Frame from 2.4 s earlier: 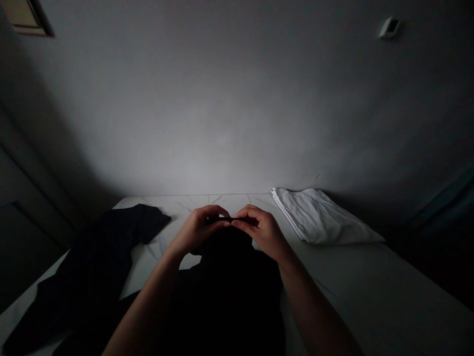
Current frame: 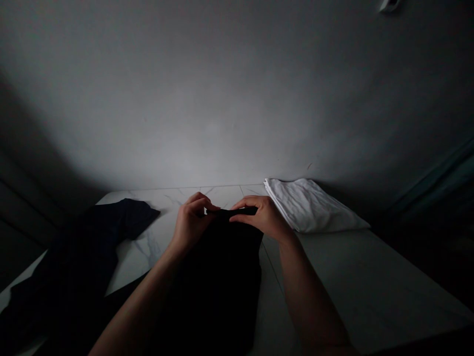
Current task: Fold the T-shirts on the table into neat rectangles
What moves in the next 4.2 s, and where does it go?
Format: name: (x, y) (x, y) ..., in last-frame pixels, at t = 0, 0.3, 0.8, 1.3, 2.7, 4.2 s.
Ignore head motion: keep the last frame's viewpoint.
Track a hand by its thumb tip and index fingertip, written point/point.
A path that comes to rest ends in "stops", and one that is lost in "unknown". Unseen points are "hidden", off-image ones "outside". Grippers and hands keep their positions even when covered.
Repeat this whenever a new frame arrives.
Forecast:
black T-shirt: (211, 292) (212, 293) (203, 234) (217, 164) (219, 269) (218, 261)
left hand: (217, 213)/(218, 214) (219, 216)/(219, 215) (154, 166)/(151, 167) (128, 113)/(121, 109) (175, 184)/(167, 190) (196, 226)/(193, 214)
right hand: (228, 216)/(230, 214) (232, 211)/(231, 211) (272, 130)/(273, 135) (325, 69)/(318, 84) (263, 183)/(271, 189) (241, 216)/(246, 206)

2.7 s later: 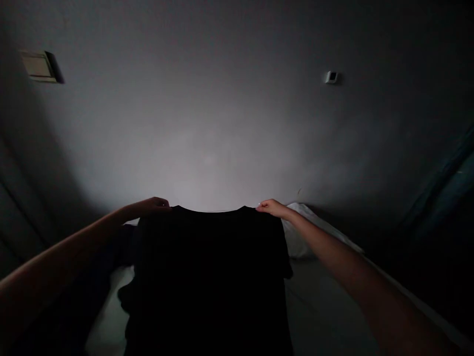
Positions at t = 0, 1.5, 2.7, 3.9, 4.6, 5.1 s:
black T-shirt: (209, 297) (211, 291) (214, 288) (209, 291) (205, 287) (213, 288)
left hand: (174, 210)/(166, 216) (191, 252)/(189, 240) outside unknown
right hand: (252, 209)/(260, 214) (235, 242)/(240, 232) outside/(303, 342) outside/(297, 355) outside (257, 280)/(249, 271)

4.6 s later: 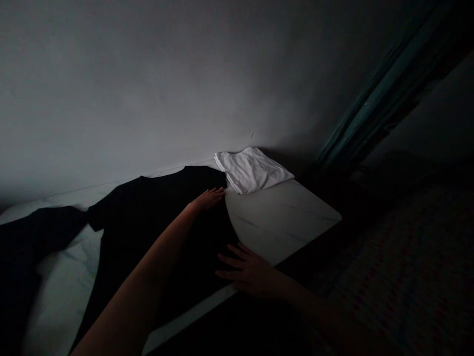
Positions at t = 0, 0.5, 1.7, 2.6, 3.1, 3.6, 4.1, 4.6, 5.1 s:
black T-shirt: (159, 242) (168, 240) (173, 236) (174, 235) (169, 234) (168, 239) (174, 253) (169, 261) (169, 235)
left hand: (220, 199)/(226, 193) (220, 229)/(219, 212) (89, 212)/(86, 211) (128, 190)/(124, 185) (138, 199)/(133, 189) (82, 332)/(86, 304) outside/(91, 346) outside/(148, 352) (208, 183)/(208, 175)
right hand: (232, 288)/(215, 274) (209, 222)/(202, 217) (99, 284)/(92, 263) (191, 184)/(196, 175) (198, 194)/(199, 183) (237, 250)/(236, 237) (254, 260)/(245, 251) (236, 301)/(227, 302) (228, 174)/(223, 173)

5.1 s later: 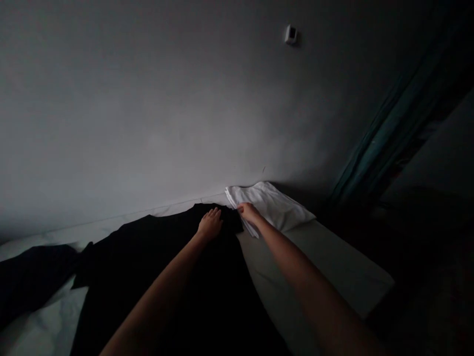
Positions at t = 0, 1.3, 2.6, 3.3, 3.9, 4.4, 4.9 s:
black T-shirt: (170, 287) (167, 276) (171, 285) (188, 289) stops
left hand: (220, 221)/(220, 212) (229, 218)/(224, 209) (231, 219)/(233, 210) (213, 216)/(207, 209) (102, 243)/(95, 241) (87, 251)/(81, 250) (85, 259)/(91, 257)
right hand: (242, 211)/(237, 209) (243, 214)/(244, 214) (243, 222)/(240, 224) (213, 213)/(209, 208) (140, 232)/(135, 230) (123, 243)/(126, 230) (108, 258)/(112, 244)

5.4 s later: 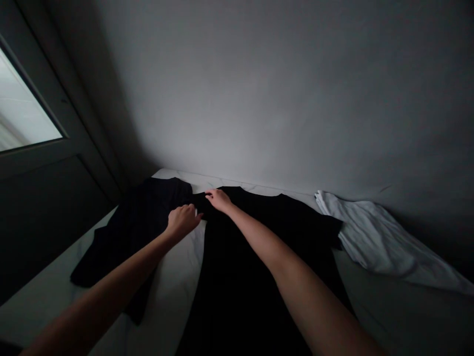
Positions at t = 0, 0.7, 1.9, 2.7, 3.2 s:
black T-shirt: (263, 267) (272, 283) (289, 306) (274, 285) (266, 268)
left hand: (200, 214)/(193, 214) (216, 279)/(218, 272) outside/(240, 331) (238, 253)/(244, 249) (242, 200)/(239, 192)
right hand: (206, 197)/(203, 196) (233, 187)/(226, 184) unknown

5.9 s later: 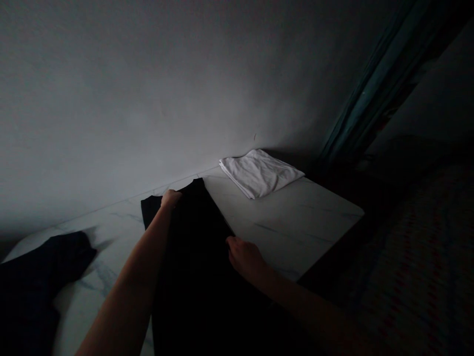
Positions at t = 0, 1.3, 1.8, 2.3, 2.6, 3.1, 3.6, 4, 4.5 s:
black T-shirt: (200, 267) (192, 251) (193, 251) (195, 253) (199, 252) (198, 251) (197, 249) stops
left hand: (181, 196)/(181, 198) (198, 176)/(197, 177) (192, 179)/(192, 177) (174, 200)/(170, 205) (179, 201)/(176, 203) (175, 201)/(173, 198) (178, 198)/(182, 194) (198, 215)/(194, 196) (199, 216)/(191, 196)
right hand: (235, 250)/(227, 249) (211, 210)/(208, 203) (203, 215)/(200, 207) (203, 206)/(200, 207) (191, 218)/(188, 209) (192, 215)/(189, 216) (194, 209)/(188, 208) (201, 197)/(196, 192) (194, 186)/(194, 179)

